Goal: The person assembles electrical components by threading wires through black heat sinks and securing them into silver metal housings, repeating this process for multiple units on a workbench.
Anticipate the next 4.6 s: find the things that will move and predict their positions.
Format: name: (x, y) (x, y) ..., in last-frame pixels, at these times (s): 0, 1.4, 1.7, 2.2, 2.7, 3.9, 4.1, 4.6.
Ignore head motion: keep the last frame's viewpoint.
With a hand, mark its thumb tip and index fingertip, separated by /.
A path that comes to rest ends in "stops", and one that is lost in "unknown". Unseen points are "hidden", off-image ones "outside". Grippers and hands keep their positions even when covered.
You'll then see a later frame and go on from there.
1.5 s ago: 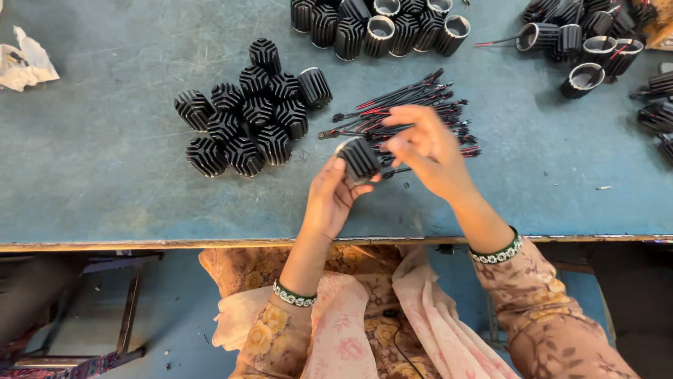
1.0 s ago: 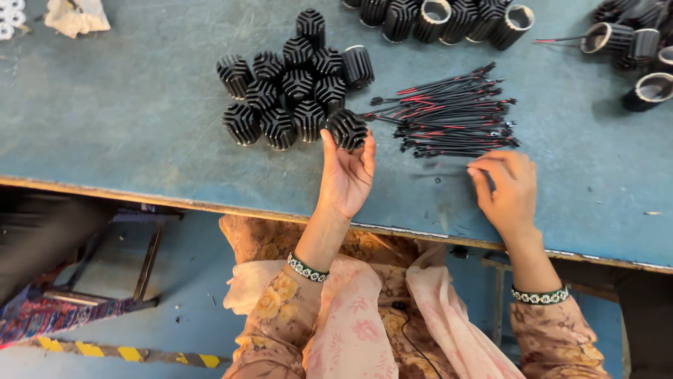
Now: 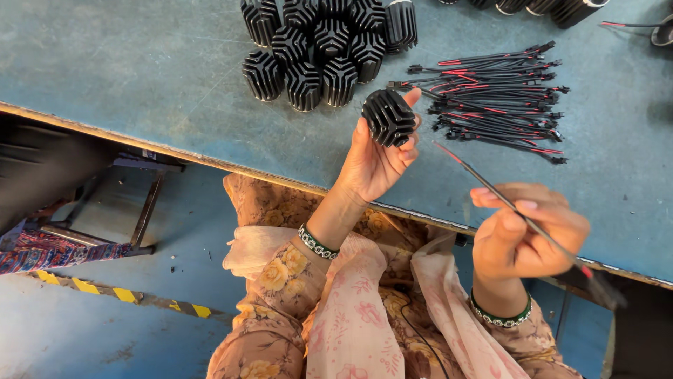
black finned heat sink: (388, 117) (431, 158) (437, 162) (444, 167) (449, 172) (436, 162) (440, 160) (558, 134)
black and red connector wire: (520, 216) (521, 240) (523, 236) (520, 228) (509, 220) (449, 133) (468, 143) (670, 103)
left hand: (357, 119)/(415, 94) (423, 181)/(444, 110) (432, 188)/(447, 112) (441, 196)/(453, 116) (444, 200)/(456, 121) (446, 175)/(440, 153) (452, 179)/(433, 142) (470, 189)/(447, 110)
right hand: (510, 213)/(533, 201) (505, 234)/(527, 228) (505, 219)/(518, 219) (495, 204)/(512, 205) (476, 193)/(490, 191) (452, 156)/(472, 136) (462, 152)/(471, 148) (650, 96)/(654, 105)

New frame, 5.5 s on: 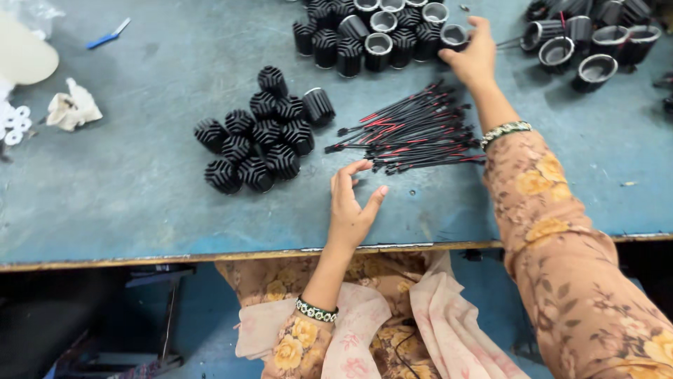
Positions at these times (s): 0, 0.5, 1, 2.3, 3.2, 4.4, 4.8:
black finned heat sink: (453, 42) (378, 173) (326, 165) (310, 173) (319, 167) (317, 186) (314, 189)
black and red connector wire: hidden hidden (403, 99) (403, 99) (381, 189) (374, 206) (372, 208)
left hand: (385, 190)/(365, 165) (376, 193)/(359, 161) (322, 180)/(326, 168) (292, 184)/(319, 170) (302, 177)/(328, 161) (291, 191)/(325, 161) (288, 191)/(326, 165)
right hand: (443, 52)/(472, 18) (385, 183)/(386, 132) (404, 100)/(399, 92) (418, 115)/(423, 116) (396, 204)/(394, 198) (393, 215)/(391, 210) (390, 215)/(390, 212)

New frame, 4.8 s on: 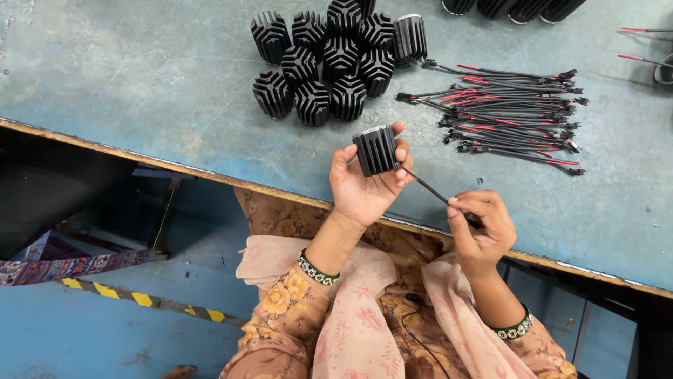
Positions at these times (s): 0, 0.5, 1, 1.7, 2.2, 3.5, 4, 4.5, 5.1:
black finned heat sink: (376, 151) (373, 149) (370, 150) (380, 155) (396, 161) (399, 168) (408, 167) (415, 166) (430, 177)
black and red connector wire: (433, 191) (428, 197) (428, 196) (431, 197) (432, 197) (427, 190) (429, 190) (408, 147) (459, 177)
left hand: (349, 145)/(401, 126) (349, 153)/(389, 124) (353, 158)/(384, 123) (369, 174)/(390, 134) (391, 184)/(410, 143) (422, 171)/(421, 148) (424, 178)/(426, 153) (430, 179)/(422, 148) (436, 195)/(431, 161)
right hand: (451, 205)/(455, 202) (446, 209)/(451, 207) (445, 208)/(450, 205) (442, 206)/(448, 203) (439, 204)/(449, 204) (427, 199)/(428, 202) (416, 199)/(422, 200) (424, 205)/(439, 189) (444, 191)/(456, 160)

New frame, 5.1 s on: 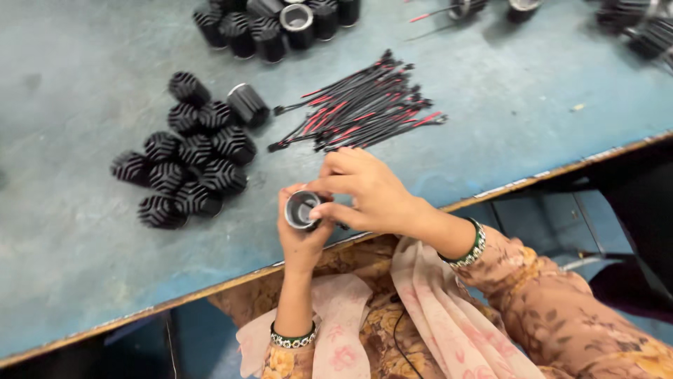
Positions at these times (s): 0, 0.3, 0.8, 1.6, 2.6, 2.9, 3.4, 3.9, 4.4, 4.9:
black finned heat sink: (305, 211) (318, 211) (391, 125) hidden (478, 13) (478, 13) (478, 13) (478, 13) (478, 13) hidden
black and red connector wire: (321, 200) (317, 193) (436, 91) hidden hidden hidden hidden hidden hidden hidden
black finned heat sink: (348, 11) (348, 11) (348, 11) (348, 11) (366, 20) (375, 17) (307, 176) (259, 187) stops
black and red connector wire: hidden hidden hidden hidden hidden hidden hidden hidden (357, 105) (340, 195)
left hand: (334, 214)/(312, 190) (343, 214)/(322, 190) (353, 216)/(315, 165) (313, 200)/(326, 174) (328, 205)/(329, 195) (322, 202)/(326, 185) (304, 202)/(294, 177) (241, 205)/(254, 179) (238, 205)/(254, 177) (242, 209)/(271, 172)
right hand: (317, 218)/(309, 189) (320, 211)/(318, 192) (429, 91)/(435, 97) unknown

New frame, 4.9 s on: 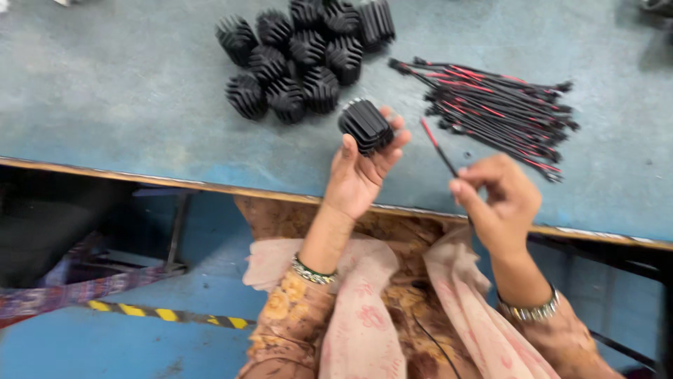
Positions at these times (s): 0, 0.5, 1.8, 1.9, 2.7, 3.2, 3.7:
black finned heat sink: (366, 125) (360, 125) (389, 144) (390, 147) (399, 148) (401, 150) (408, 152)
black and red connector wire: (450, 168) (429, 207) (458, 196) (449, 200) (456, 196) (458, 196) (463, 197)
left hand: (347, 141)/(384, 116) (336, 129)/(385, 124) (403, 171)/(396, 141) (404, 175)/(397, 141) (415, 179)/(403, 142) (421, 179)/(402, 143) (426, 182)/(404, 143)
right hand: (459, 183)/(470, 179) (432, 220)/(436, 214) (459, 201)/(467, 191) (457, 207)/(464, 197) (460, 200)/(466, 193) (465, 201)/(467, 192) (470, 202)/(474, 194)

